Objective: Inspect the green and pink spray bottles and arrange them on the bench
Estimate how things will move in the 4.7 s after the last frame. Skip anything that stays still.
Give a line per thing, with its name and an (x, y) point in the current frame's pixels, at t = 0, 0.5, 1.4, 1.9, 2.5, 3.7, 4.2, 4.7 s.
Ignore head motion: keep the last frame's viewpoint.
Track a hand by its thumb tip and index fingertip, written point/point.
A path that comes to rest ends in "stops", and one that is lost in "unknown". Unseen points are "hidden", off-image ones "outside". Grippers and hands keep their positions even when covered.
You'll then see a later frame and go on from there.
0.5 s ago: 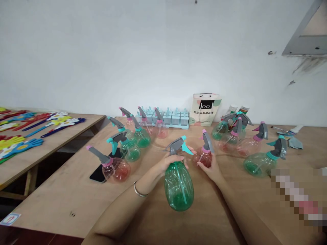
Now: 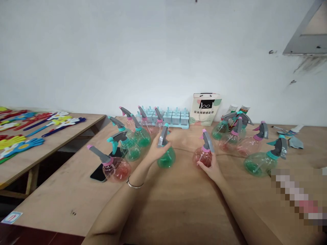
green spray bottle: (166, 152) (157, 144) (157, 138) stops
pink spray bottle: (203, 155) (203, 155) (198, 152) (182, 163) (177, 161) (172, 195) (181, 202) (177, 205)
green spray bottle: (263, 162) (263, 162) (263, 162) (263, 162) (265, 160) (204, 158) stops
left hand: (173, 142)/(171, 133) (162, 138)/(149, 127) (170, 154)/(157, 143) (186, 167)/(176, 144) (184, 159)/(171, 141) (176, 168)/(183, 169) (180, 174)/(189, 171) (178, 176)/(190, 175)
right hand: (198, 161)/(206, 149) (198, 161)/(205, 149) (192, 163)/(203, 148) (179, 184)/(185, 156) (252, 154)/(290, 161) (198, 166)/(207, 151) stops

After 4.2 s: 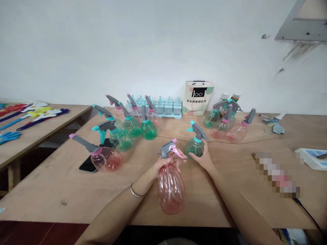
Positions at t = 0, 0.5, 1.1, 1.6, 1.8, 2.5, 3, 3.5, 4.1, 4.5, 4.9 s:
pink spray bottle: (171, 184) (167, 187) (165, 191) (165, 179) (146, 154) (138, 142) stops
green spray bottle: (195, 145) (195, 145) (194, 145) (194, 146) (194, 146) (194, 146) (183, 151) (173, 156) (172, 166) (169, 178) (174, 182)
pink spray bottle: (221, 127) (221, 127) (221, 127) (221, 127) (221, 127) (221, 127) (221, 127) (221, 127) (222, 128) (213, 137) (211, 141)
left hand: (171, 159)/(179, 157) (169, 161)/(181, 159) (167, 160)/(180, 161) (167, 156)/(174, 151) (154, 142)/(151, 133) unknown
right hand: (189, 152)/(198, 138) (189, 152)/(198, 138) (189, 153)/(198, 139) (189, 153)/(199, 139) (189, 152)/(199, 138) (189, 152)/(199, 138) (181, 162)/(185, 144) (181, 164)/(179, 148) (213, 128)/(231, 123) (205, 141)/(220, 132) (203, 146)/(218, 136)

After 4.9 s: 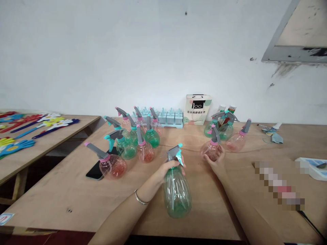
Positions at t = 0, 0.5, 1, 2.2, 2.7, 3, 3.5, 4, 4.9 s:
green spray bottle: (177, 188) (176, 193) (176, 189) (153, 173) (135, 168) stops
pink spray bottle: (212, 150) (210, 150) (210, 149) (208, 150) (204, 153) (201, 155) (188, 160) (177, 172) (177, 188)
pink spray bottle: (237, 140) (237, 140) (237, 140) (237, 140) (237, 140) (237, 140) (237, 140) (227, 146) (209, 156)
left hand: (180, 163)/(183, 162) (182, 166)/(186, 166) (182, 164)/(188, 161) (161, 160)/(158, 150) (140, 157)/(116, 153) (141, 169)/(122, 168) (193, 168)/(181, 141) (185, 167)/(182, 146) (177, 164)/(184, 152)
right hand: (204, 154)/(218, 145) (203, 155)/(216, 144) (204, 155)/(216, 144) (203, 156)/(213, 145) (199, 160)/(208, 147) (197, 163)/(204, 149) (191, 174)/(191, 156) unknown

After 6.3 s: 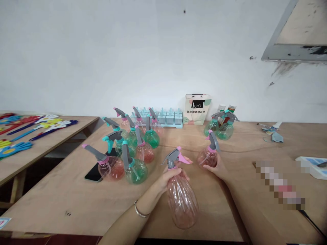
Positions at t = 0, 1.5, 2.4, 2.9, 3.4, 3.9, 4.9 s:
pink spray bottle: (181, 196) (169, 125) stops
pink spray bottle: (208, 156) (206, 155) (191, 157) (174, 171) (173, 181) (172, 181) (184, 184)
green spray bottle: (226, 129) (226, 129) (226, 129) (226, 129) (227, 129) (227, 143) (225, 147)
green spray bottle: (212, 127) (212, 127) (212, 127) (212, 127) (212, 127) (215, 134) (221, 134)
left hand: (181, 169)/(186, 166) (173, 121)/(166, 112) (200, 163)/(192, 136) (180, 169)/(183, 149) (178, 175)/(186, 159) (176, 160)/(185, 154) (185, 160)/(187, 159)
right hand: (203, 164)/(206, 153) (201, 165)/(205, 151) (189, 172)/(192, 153) (212, 147)/(218, 141) (219, 133)/(235, 130) (219, 148)/(235, 144) (217, 151)/(231, 147)

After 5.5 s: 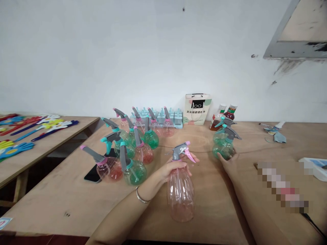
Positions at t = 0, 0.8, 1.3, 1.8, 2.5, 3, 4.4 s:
pink spray bottle: (181, 189) (180, 171) (167, 136) stops
green spray bottle: (225, 148) (225, 148) (219, 149) (215, 150) (200, 157) (192, 172) (184, 198)
left hand: (187, 165)/(191, 160) (185, 153)/(185, 148) (174, 132)/(165, 124) (179, 137)/(162, 126) (207, 160)/(189, 138) (197, 162)/(191, 147) (179, 163)/(195, 164)
right hand: (217, 152)/(231, 147) (216, 152)/(230, 147) (214, 154)/(224, 147) (210, 156)/(221, 146) (193, 169)/(200, 153) (202, 168)/(197, 162) (207, 157)/(205, 155)

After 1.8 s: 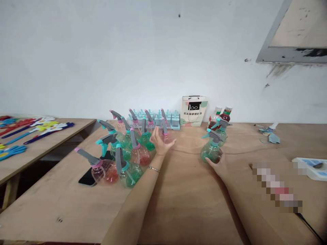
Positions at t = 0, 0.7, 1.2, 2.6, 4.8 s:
green spray bottle: (211, 151) (196, 159) (188, 173) (178, 200) (158, 159)
green spray bottle: (219, 134) (219, 134) (219, 134) (219, 134) (211, 144)
left hand: (176, 139)/(158, 127) (203, 161)/(186, 140) (194, 163)/(188, 149) (174, 164)/(191, 165) (166, 148)/(153, 137)
right hand: (206, 157)/(217, 147) (190, 170)/(197, 154) (198, 169)/(193, 163) (204, 158)/(201, 156) (206, 150)/(217, 144)

